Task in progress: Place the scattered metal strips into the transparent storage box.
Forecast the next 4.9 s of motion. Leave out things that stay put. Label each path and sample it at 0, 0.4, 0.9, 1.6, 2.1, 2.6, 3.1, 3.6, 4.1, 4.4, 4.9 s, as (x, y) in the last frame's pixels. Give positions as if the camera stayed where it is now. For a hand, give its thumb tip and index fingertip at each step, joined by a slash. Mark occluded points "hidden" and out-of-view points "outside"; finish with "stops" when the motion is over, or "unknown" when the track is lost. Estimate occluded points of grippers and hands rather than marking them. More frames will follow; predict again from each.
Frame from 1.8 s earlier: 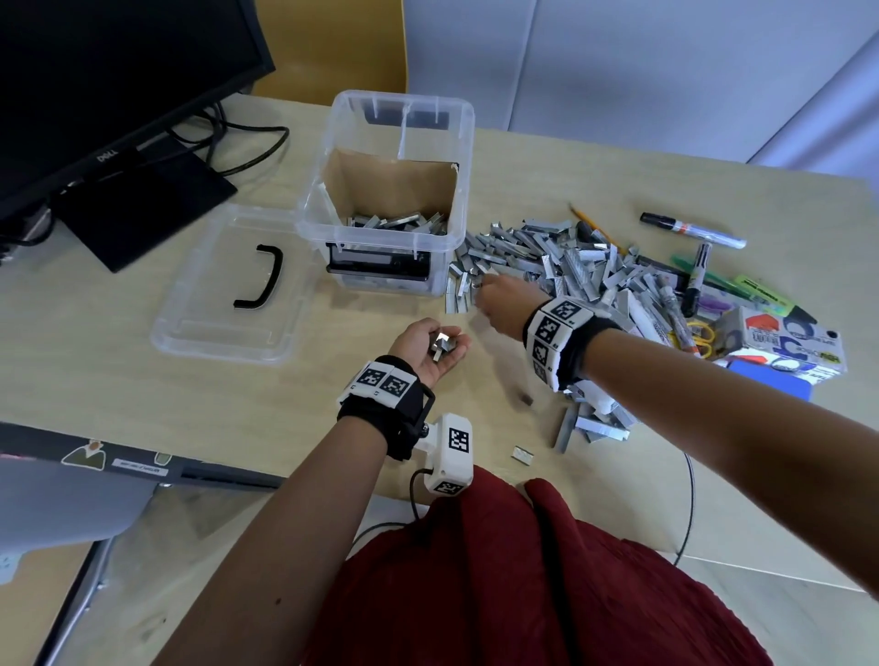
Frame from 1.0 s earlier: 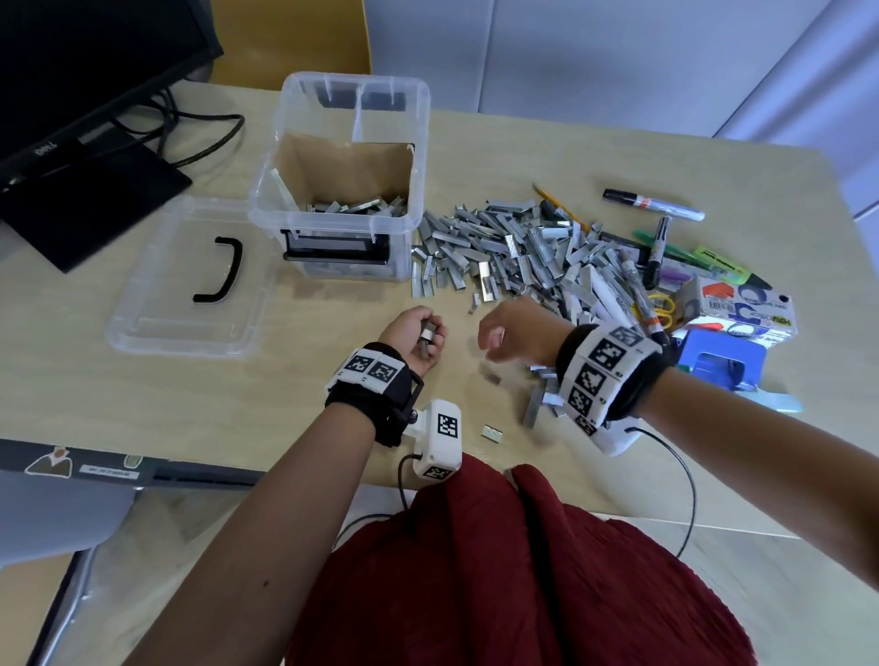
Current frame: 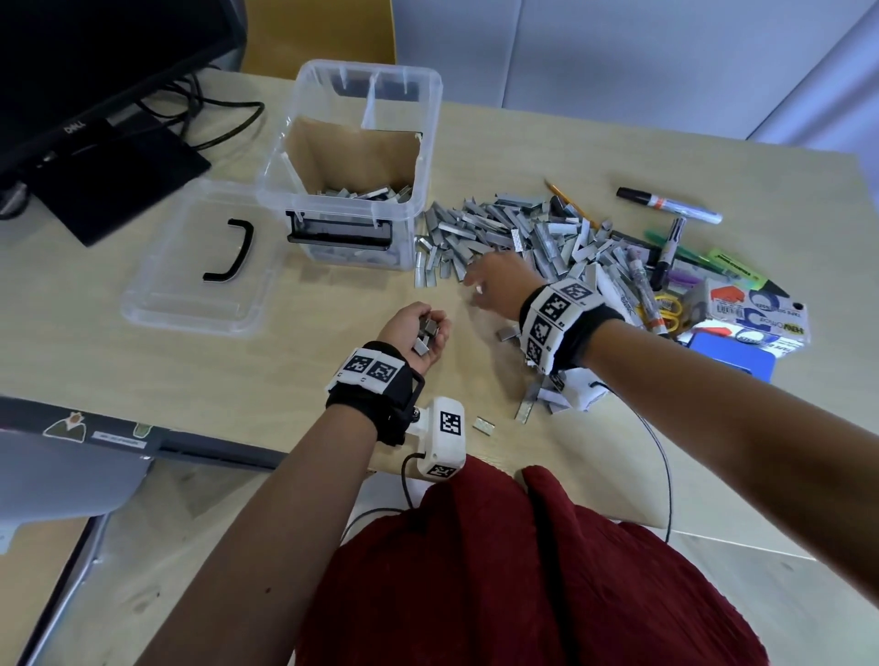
bunch of metal strips: (424, 335) (420, 333) (438, 328) (419, 347) (427, 346) (428, 337) (449, 337) hidden hidden hidden (438, 242)
bunch of metal strips: hidden hidden hidden hidden hidden hidden hidden hidden (551, 382) (546, 380) (542, 280)
left hand: (426, 310)/(437, 318) (421, 309)/(432, 315) (447, 300)/(458, 307) (428, 321)/(431, 331) (438, 322)/(442, 334) (432, 314)/(442, 324) (460, 309)/(461, 321) (519, 366)/(506, 381) (529, 390)/(512, 389) (517, 370)/(504, 380) (468, 204)/(460, 228)
right hand: (476, 287)/(466, 283) (487, 284)/(475, 292) (442, 300)/(440, 297) (478, 389)/(485, 382) (485, 281)/(486, 277) (478, 291)/(486, 295) (503, 310)/(498, 302) (534, 284)/(535, 287) (550, 398)/(549, 374) (544, 387)/(540, 377) (541, 257)/(558, 274)

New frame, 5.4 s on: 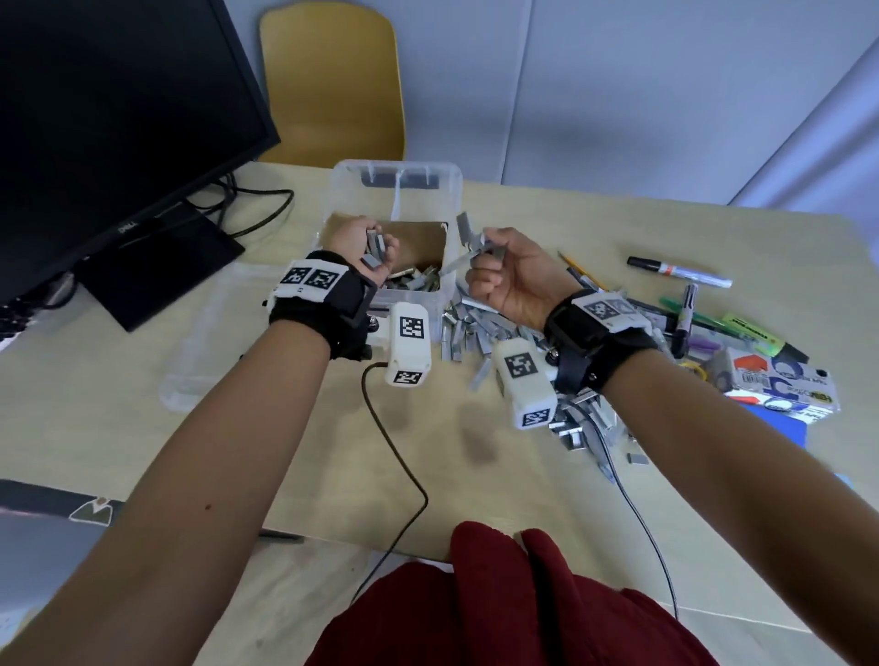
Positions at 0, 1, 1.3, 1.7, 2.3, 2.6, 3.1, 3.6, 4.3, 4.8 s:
bunch of metal strips: hidden hidden hidden hidden hidden hidden (507, 362) (470, 369) (476, 366) (469, 370)
left hand: (372, 223)/(377, 229) (352, 251)/(355, 249) (371, 254)/(369, 257) (430, 240)/(433, 253) (485, 359)/(471, 356) (488, 357)/(487, 368) (496, 332)/(524, 346) (462, 343)/(484, 351) (484, 332)/(484, 353) (475, 336)/(483, 358)
right hand: (475, 230)/(491, 246) (396, 265)/(384, 268) (402, 289)/(398, 290) (544, 270)/(530, 267) (543, 394)/(536, 383) (542, 386)/(543, 379) (514, 327)/(511, 333) (521, 359)/(511, 363) (543, 363)/(536, 362) (528, 358)/(531, 359)

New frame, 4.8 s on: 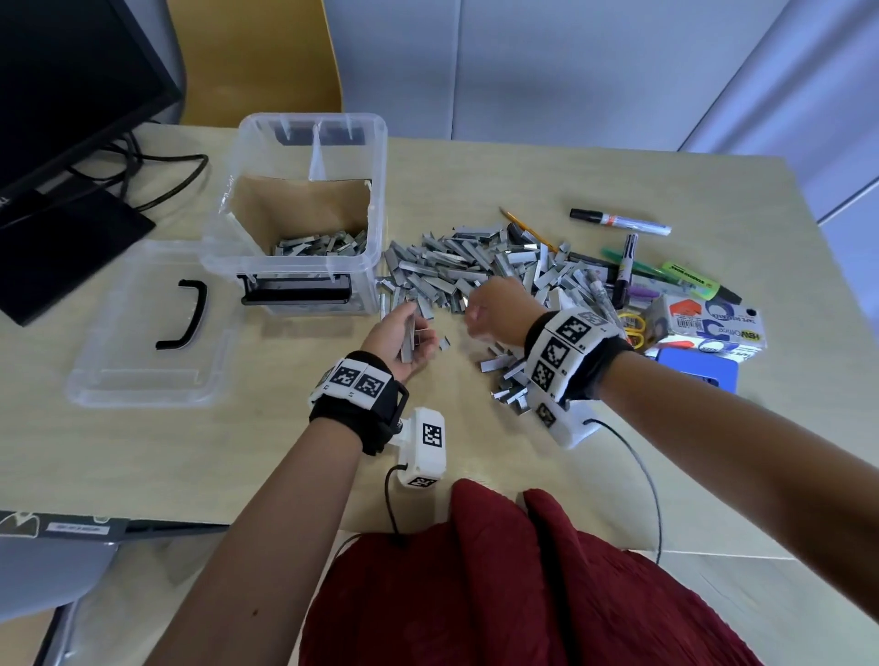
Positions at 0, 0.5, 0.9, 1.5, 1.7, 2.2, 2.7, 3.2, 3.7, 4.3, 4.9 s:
bunch of metal strips: (409, 338) (387, 342) (402, 346) (397, 348) (408, 345) (424, 350) (436, 355) (428, 355) (454, 353) (483, 350) (290, 216)
bunch of metal strips: hidden hidden hidden hidden hidden hidden hidden hidden (553, 326) (509, 378) (422, 225)
left hand: (413, 302)/(422, 324) (385, 312)/(398, 327) (397, 316)/(416, 328) (387, 318)/(405, 333) (397, 315)/(418, 328) (422, 318)/(434, 336) (438, 323)/(449, 340) (436, 318)/(442, 344) (495, 357)/(478, 372) (483, 351)/(474, 358) (297, 190)/(293, 198)
right hand: (468, 320)/(472, 321) (437, 342)/(433, 339) (425, 317)/(428, 324) (458, 346)/(464, 341) (426, 328)/(428, 319) (489, 348)/(493, 340) (452, 332)/(455, 325) (480, 361)/(483, 352) (542, 307)/(544, 315) (508, 377)/(527, 380) (413, 205)/(435, 222)

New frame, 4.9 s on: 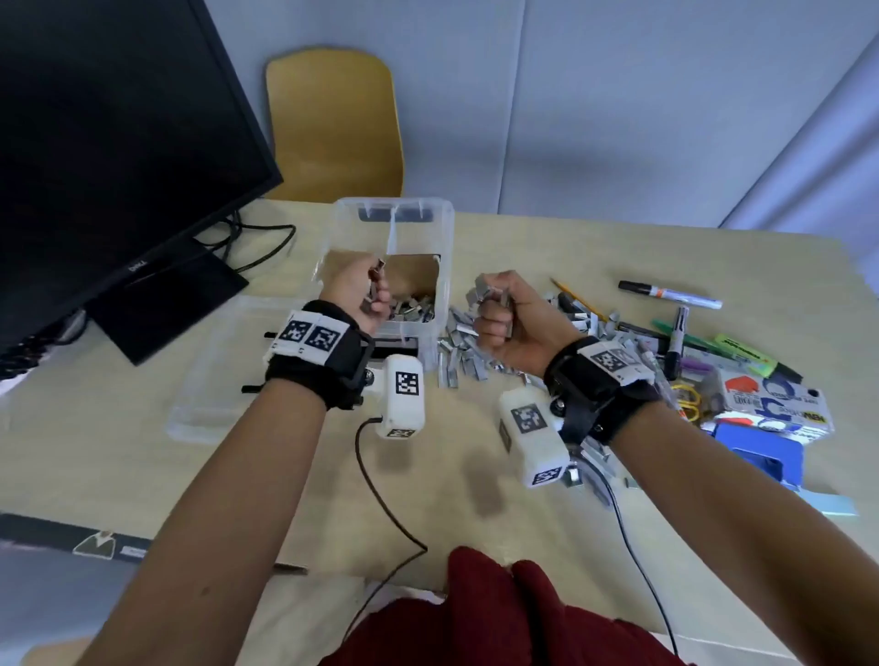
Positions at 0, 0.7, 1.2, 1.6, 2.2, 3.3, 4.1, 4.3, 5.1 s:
bunch of metal strips: (489, 301) (419, 266) hidden hidden hidden hidden hidden hidden hidden
bunch of metal strips: hidden hidden hidden hidden hidden (478, 409) (486, 408) (483, 413) (496, 427)
left hand: (379, 265)/(378, 273) (341, 233)/(353, 234) (306, 276)/(321, 289) (392, 249)/(400, 244) (528, 447)/(510, 434) (464, 370)/(485, 400) (490, 374)/(494, 398) (484, 376)/(489, 399) (503, 385)/(503, 414)
right hand: (481, 283)/(502, 300) (412, 243)/(397, 255) (358, 283)/(348, 276) (474, 287)/(461, 295) (557, 431)/(560, 419) (539, 404)/(521, 395) (537, 435)/(530, 418) (552, 464)/(534, 441) (547, 407)/(533, 397)

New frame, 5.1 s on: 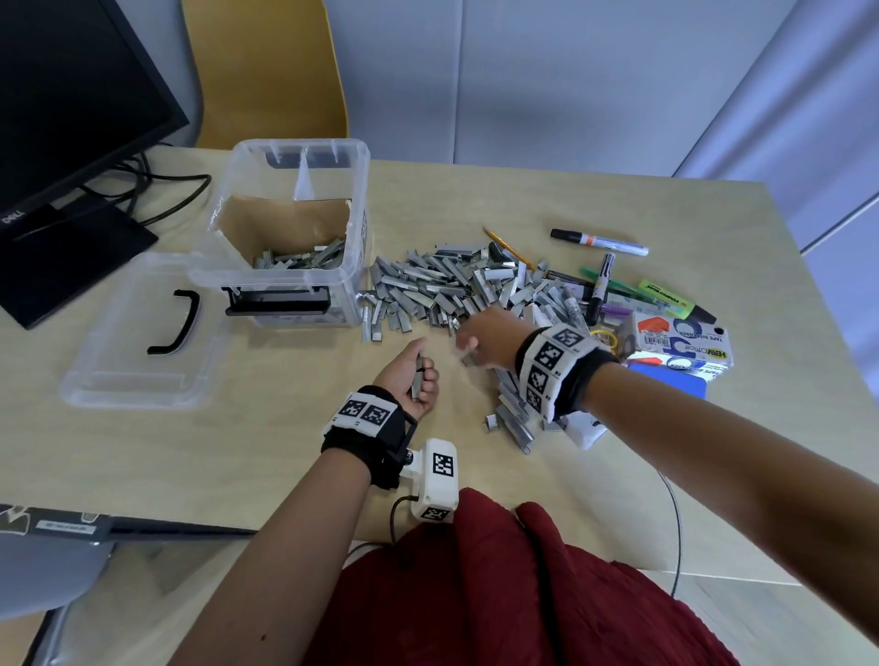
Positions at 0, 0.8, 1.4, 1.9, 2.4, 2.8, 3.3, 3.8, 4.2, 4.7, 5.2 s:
bunch of metal strips: (418, 378) (417, 367) (425, 367) (415, 389) (442, 401) (432, 396) (389, 386) (388, 357) (407, 354) (428, 352) (304, 222)
bunch of metal strips: hidden hidden hidden hidden hidden hidden (469, 380) (475, 344) (503, 392) (488, 380) (473, 367)
left hand: (426, 336)/(423, 364) (421, 333)/(426, 352) (427, 331)/(436, 352) (428, 352)/(426, 374) (450, 365)/(462, 387) (451, 361)/(441, 383) (406, 351)/(396, 369) (418, 361)/(400, 377) (440, 370)/(443, 376) (441, 360)/(437, 364) (307, 183)/(307, 196)
right hand: (469, 356)/(458, 347) (452, 338)/(449, 341) (438, 346)/(434, 333) (487, 419)/(486, 423) (452, 378)/(450, 359) (495, 420)/(490, 386) (462, 360)/(462, 357) (464, 368)/(476, 370) (482, 348)/(491, 365) (467, 360)/(487, 377) (442, 347)/(450, 362)

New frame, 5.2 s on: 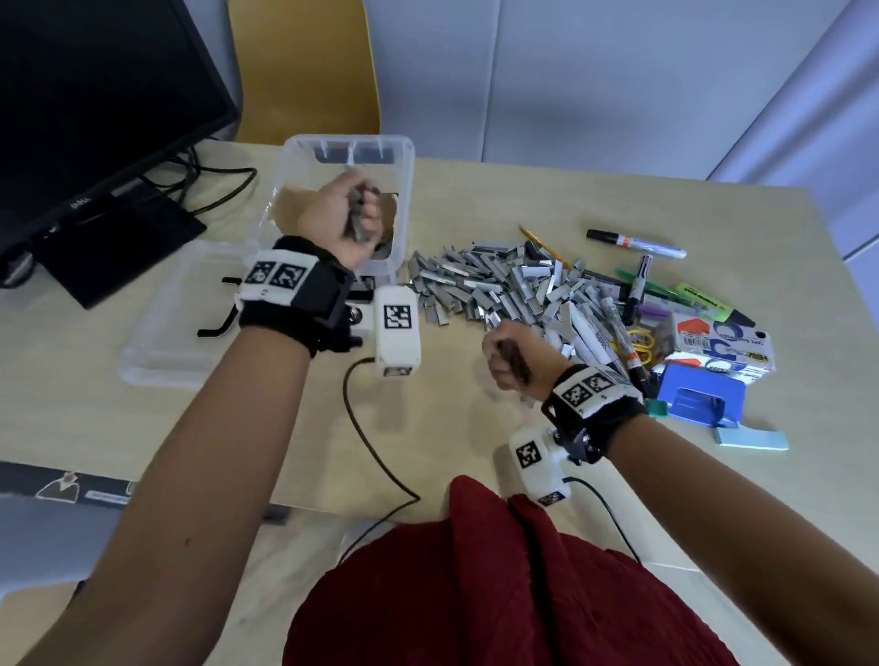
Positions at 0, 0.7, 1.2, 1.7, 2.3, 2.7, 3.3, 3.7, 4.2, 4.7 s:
bunch of metal strips: (514, 360) (493, 346) (424, 208) hidden hidden hidden hidden hidden hidden hidden
left hand: (364, 176)/(367, 188) (368, 199)/(377, 202) (265, 223)/(257, 213) (249, 231)/(254, 221) (411, 253)/(413, 263) (421, 319)/(421, 284) (426, 315)/(429, 302) (436, 302)/(438, 308) (440, 322)/(436, 330) (424, 301)/(418, 316)
right hand: (482, 340)/(492, 354) (488, 352)/(504, 347) (416, 189)/(413, 198) (338, 202)/(344, 218) (457, 269)/(452, 280) (451, 299)/(449, 297) (490, 302)/(481, 305) (503, 300)/(506, 295) (475, 290)/(487, 300) (467, 297)/(486, 300)

